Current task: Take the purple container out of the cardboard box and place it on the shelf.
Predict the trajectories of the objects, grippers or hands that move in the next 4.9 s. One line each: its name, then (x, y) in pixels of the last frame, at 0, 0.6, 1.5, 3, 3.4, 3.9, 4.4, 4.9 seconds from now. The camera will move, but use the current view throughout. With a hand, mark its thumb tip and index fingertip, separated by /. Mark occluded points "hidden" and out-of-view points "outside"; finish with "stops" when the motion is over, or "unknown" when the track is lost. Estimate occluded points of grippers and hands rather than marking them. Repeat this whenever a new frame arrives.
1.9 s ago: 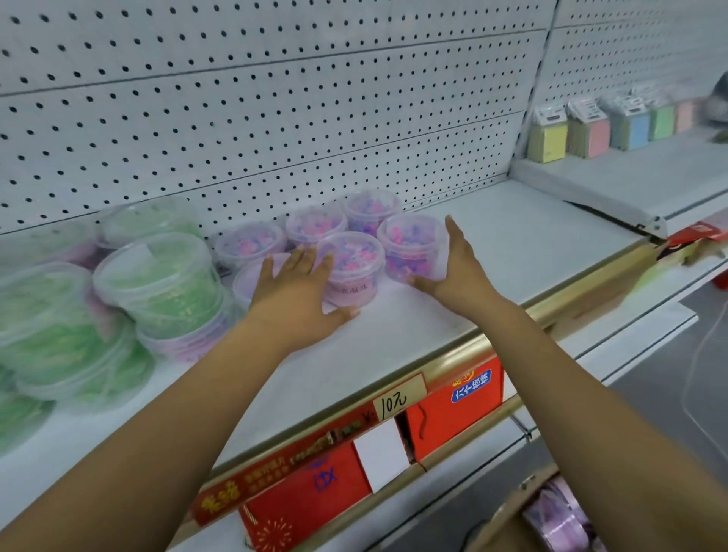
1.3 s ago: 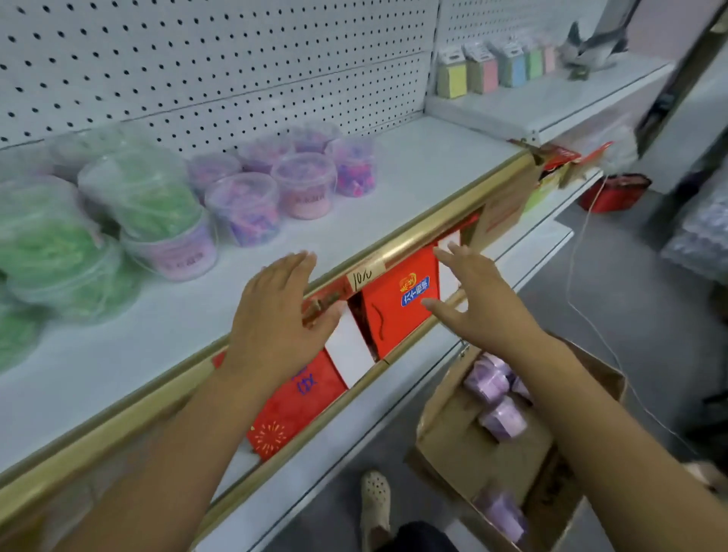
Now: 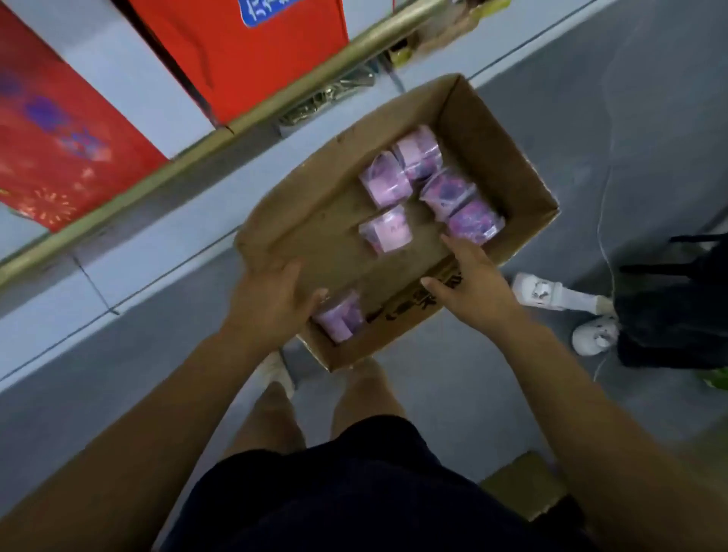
purple laundry pod tub: (340, 316) (343, 311) (320, 266) hidden hidden hidden hidden hidden
purple laundry pod tub: (386, 230) (384, 228) (405, 223) hidden hidden hidden hidden hidden
left hand: (326, 289)/(301, 275) (347, 317)/(338, 312) (305, 267)/(307, 273) unknown
right hand: (425, 279)/(444, 237) (368, 254)/(389, 201) (383, 238)/(425, 199) unknown

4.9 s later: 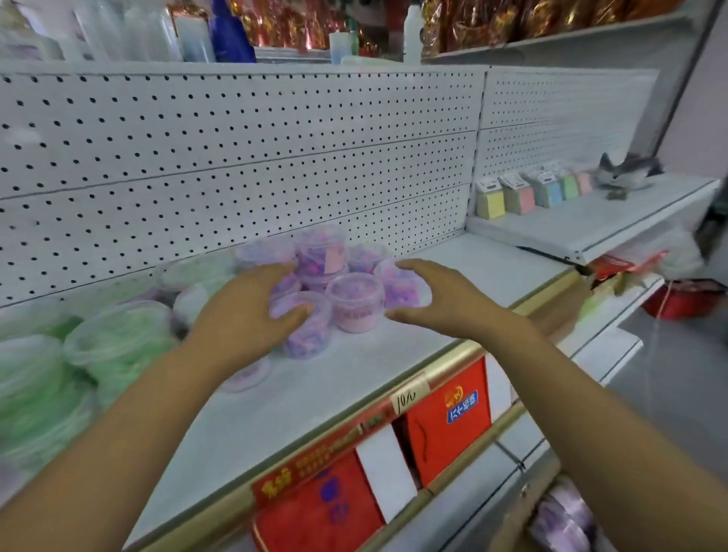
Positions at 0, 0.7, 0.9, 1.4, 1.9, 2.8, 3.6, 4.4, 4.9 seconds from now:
purple laundry pod tub: (557, 526) (557, 526) (557, 526) (557, 526) (557, 526) (570, 545) (614, 521) outside (361, 437)
purple laundry pod tub: outside outside outside outside outside outside outside outside (478, 510)
left hand: (313, 308)/(294, 266) (601, 504)/(551, 422) outside/(668, 455) outside/(685, 541) outside/(600, 511) outside/(557, 538) (652, 523)/(600, 521) outside (414, 446)/(387, 441)
right hand: (388, 312)/(396, 262) outside outside outside outside outside/(664, 551) outside outside (496, 474)/(470, 456)

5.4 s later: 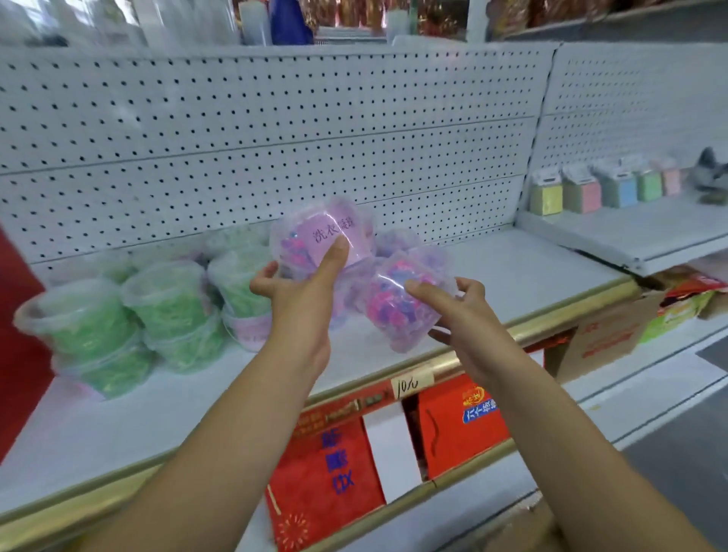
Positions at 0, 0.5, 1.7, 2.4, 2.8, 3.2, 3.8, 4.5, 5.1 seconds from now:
purple laundry pod tub: (324, 238) (312, 200) (325, 190) (396, 209) (429, 240) (423, 239) (428, 234) stops
purple laundry pod tub: (406, 299) (403, 248) (391, 221) stops
left hand: (345, 234)/(286, 256) (331, 198)/(290, 189) (338, 189)/(305, 164) (357, 236)/(359, 191) (354, 256)/(354, 219) (354, 258)/(351, 222) (434, 336)/(435, 292) outside/(612, 512) outside/(591, 517)
right hand: (407, 286)/(438, 275) (392, 243)/(429, 202) (384, 230)/(383, 195) (384, 196)/(405, 181) (405, 234)/(444, 211) (402, 247)/(440, 221) (494, 363)/(530, 332) outside outside

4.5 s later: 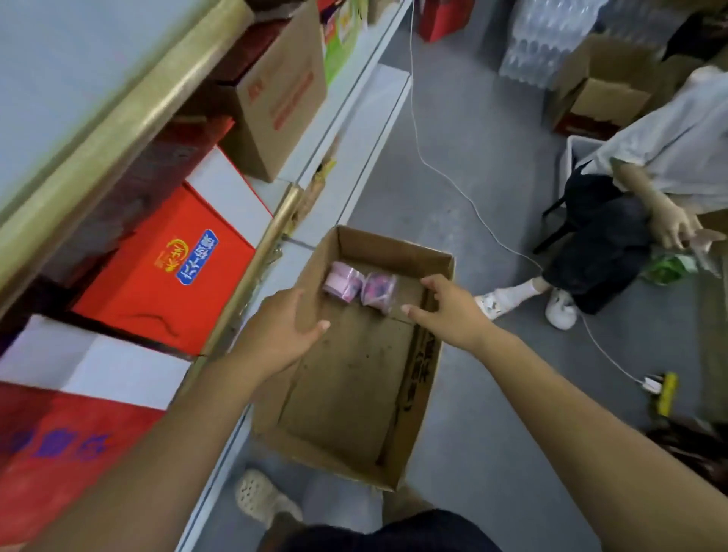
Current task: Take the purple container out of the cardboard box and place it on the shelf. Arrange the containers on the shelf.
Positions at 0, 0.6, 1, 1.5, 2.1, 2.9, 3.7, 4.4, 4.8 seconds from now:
purple laundry pod tub: (342, 282) (342, 282) (347, 285) (344, 344) (333, 340) hidden hidden hidden hidden
purple laundry pod tub: (379, 291) (379, 291) (382, 292) (381, 350) (401, 325) outside outside outside outside
left hand: (332, 322)/(307, 296) (352, 298)/(334, 276) (353, 292)/(330, 277) (355, 349)/(328, 341) (342, 348)/(299, 335) unknown
right hand: (402, 307)/(423, 280) (380, 296)/(392, 296) (383, 296)/(391, 293) (386, 354)/(388, 347) (424, 327)/(418, 317) outside unknown

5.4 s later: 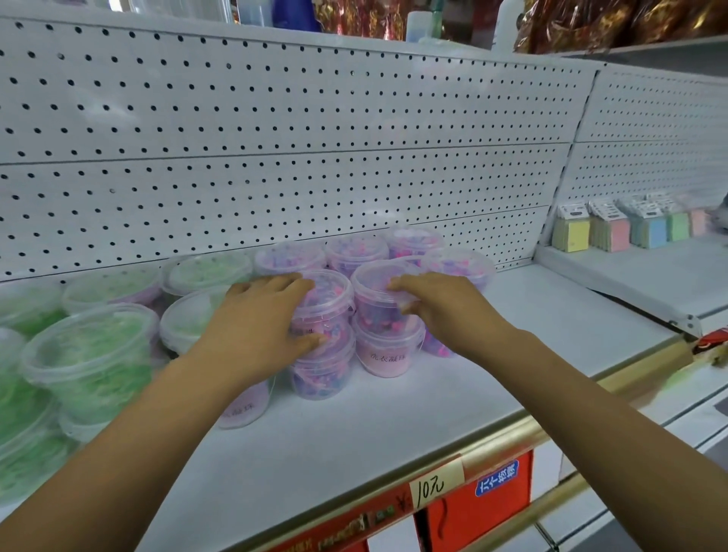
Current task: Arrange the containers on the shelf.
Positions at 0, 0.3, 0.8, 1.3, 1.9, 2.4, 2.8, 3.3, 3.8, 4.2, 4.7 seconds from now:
purple laundry pod tub: (320, 308) (332, 305) (350, 292) (350, 292) (317, 307) (306, 308) stops
green laundry pod tub: outside outside outside outside outside outside outside outside (7, 375) outside (2, 386)
green laundry pod tub: outside outside outside outside outside outside (116, 351) (65, 366) (71, 367) (27, 379) (68, 367)
left hand: (327, 332)/(314, 275) (353, 333)/(325, 292) (389, 327)/(391, 272) (389, 316)/(378, 245) (307, 334)/(318, 283) (216, 357)/(206, 277) (124, 390)/(120, 336) (34, 396)/(11, 314) outside outside outside/(10, 321)
right hand: (417, 305)/(389, 289) (437, 275)/(440, 241) (466, 295)/(464, 267) (461, 295)/(465, 249) (386, 316)/(379, 278) (276, 336)/(274, 282) (208, 360)/(216, 323) (135, 379)/(151, 315) (82, 390)/(109, 333) (36, 413)/(69, 331) (46, 414)/(89, 307)

